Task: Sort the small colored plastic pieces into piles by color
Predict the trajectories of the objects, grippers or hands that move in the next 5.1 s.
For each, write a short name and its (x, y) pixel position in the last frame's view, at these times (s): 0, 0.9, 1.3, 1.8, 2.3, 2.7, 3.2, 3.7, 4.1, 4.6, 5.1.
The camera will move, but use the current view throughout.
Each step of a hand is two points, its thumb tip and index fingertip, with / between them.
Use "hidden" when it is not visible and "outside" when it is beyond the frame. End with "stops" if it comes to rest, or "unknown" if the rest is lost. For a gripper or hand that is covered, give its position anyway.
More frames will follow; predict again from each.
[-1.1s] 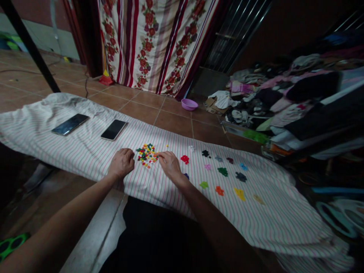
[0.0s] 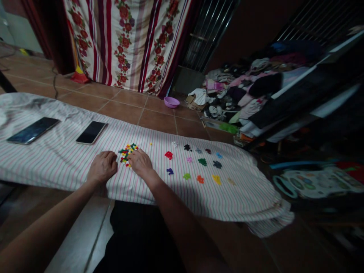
small brown plastic piece: hidden (138, 150) (183, 147) (209, 153) (209, 153) (209, 152) (209, 153) hidden hidden hidden hidden
right hand: (129, 159)/(128, 161) (139, 153)/(136, 153) (184, 150)/(180, 148) (212, 157)/(208, 154) (209, 156)/(207, 152) stops

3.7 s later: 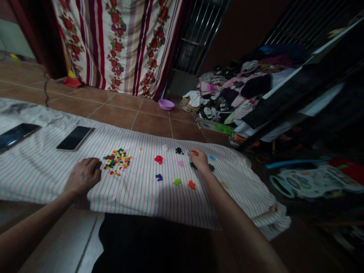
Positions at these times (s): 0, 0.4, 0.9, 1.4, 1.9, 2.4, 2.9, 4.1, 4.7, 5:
small dark green plastic piece: hidden hidden hidden hidden (122, 156) (138, 150) (168, 152) (195, 167) hidden hidden

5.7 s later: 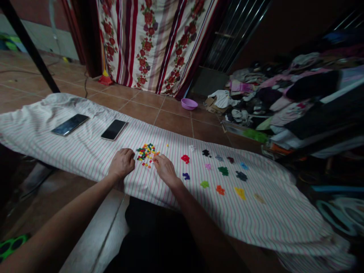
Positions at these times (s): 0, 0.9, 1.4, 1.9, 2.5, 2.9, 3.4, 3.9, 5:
small orange plastic piece: (154, 159) (184, 172) (227, 197) (226, 188) (217, 185) hidden hidden hidden hidden
left hand: (131, 159)/(134, 157) (131, 170)/(134, 171) unknown
right hand: (155, 162)/(151, 161) (186, 178)/(183, 173) (232, 205)/(225, 199) (229, 194)/(222, 187) (221, 191)/(214, 182) (216, 190)/(211, 184) (222, 185)/(216, 179) (173, 161)/(166, 155) (136, 152)/(140, 146)

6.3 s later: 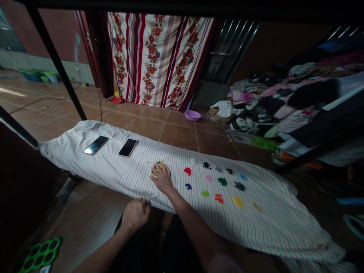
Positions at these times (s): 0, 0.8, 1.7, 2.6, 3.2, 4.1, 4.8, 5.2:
pile of mixed colored plastic pieces: (158, 170) (162, 167) (164, 164) (164, 170) (167, 171) (163, 167) stops
left hand: (146, 206)/(147, 208) (144, 206)/(146, 208) (165, 176)/(165, 165) (162, 178)/(163, 169) (166, 175)/(168, 167) (168, 176)/(170, 168) (173, 187)/(176, 179) (170, 185)/(173, 175)
right hand: (152, 175)/(151, 169) (144, 168)/(144, 163) (168, 170)/(165, 164) (170, 172)/(166, 165) (175, 170)/(171, 165) (175, 169)/(171, 165) (178, 168)/(174, 166) (178, 168)/(174, 166)

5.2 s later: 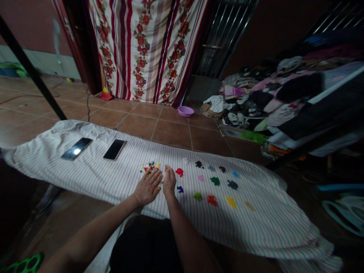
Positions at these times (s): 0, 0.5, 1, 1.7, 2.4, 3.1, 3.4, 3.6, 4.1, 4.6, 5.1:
small gray plastic piece: hidden hidden hidden hidden hidden hidden hidden hidden hidden (157, 183) (174, 173)
left hand: (160, 189)/(164, 178) (156, 191)/(160, 179) (152, 181)/(150, 167) (159, 182)/(161, 171) (152, 182)/(153, 171) (139, 177)/(140, 169) (137, 178)/(140, 171) stops
right hand: (169, 170)/(165, 167) (170, 170)/(165, 167) (169, 169)/(164, 167) (168, 169)/(163, 167) (168, 170)/(163, 168) (167, 170)/(163, 168) (164, 169)/(163, 167) (160, 175)/(158, 175) (157, 187)/(154, 185) (157, 186)/(155, 186) (175, 173)/(173, 172)

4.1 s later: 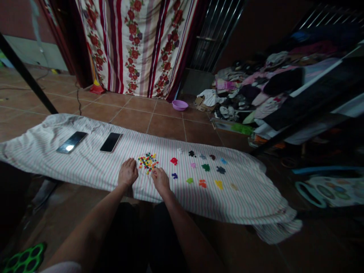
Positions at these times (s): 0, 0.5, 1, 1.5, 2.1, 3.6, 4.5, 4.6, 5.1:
small gray plastic piece: hidden (154, 172) (169, 162) (186, 155) (206, 157) hidden hidden hidden hidden
right hand: (153, 175)/(151, 173) (154, 174)/(152, 174) (170, 161)/(168, 161) (187, 158)/(187, 156) (208, 159)/(206, 157) (208, 155)/(204, 153) (202, 160)/(197, 158) stops

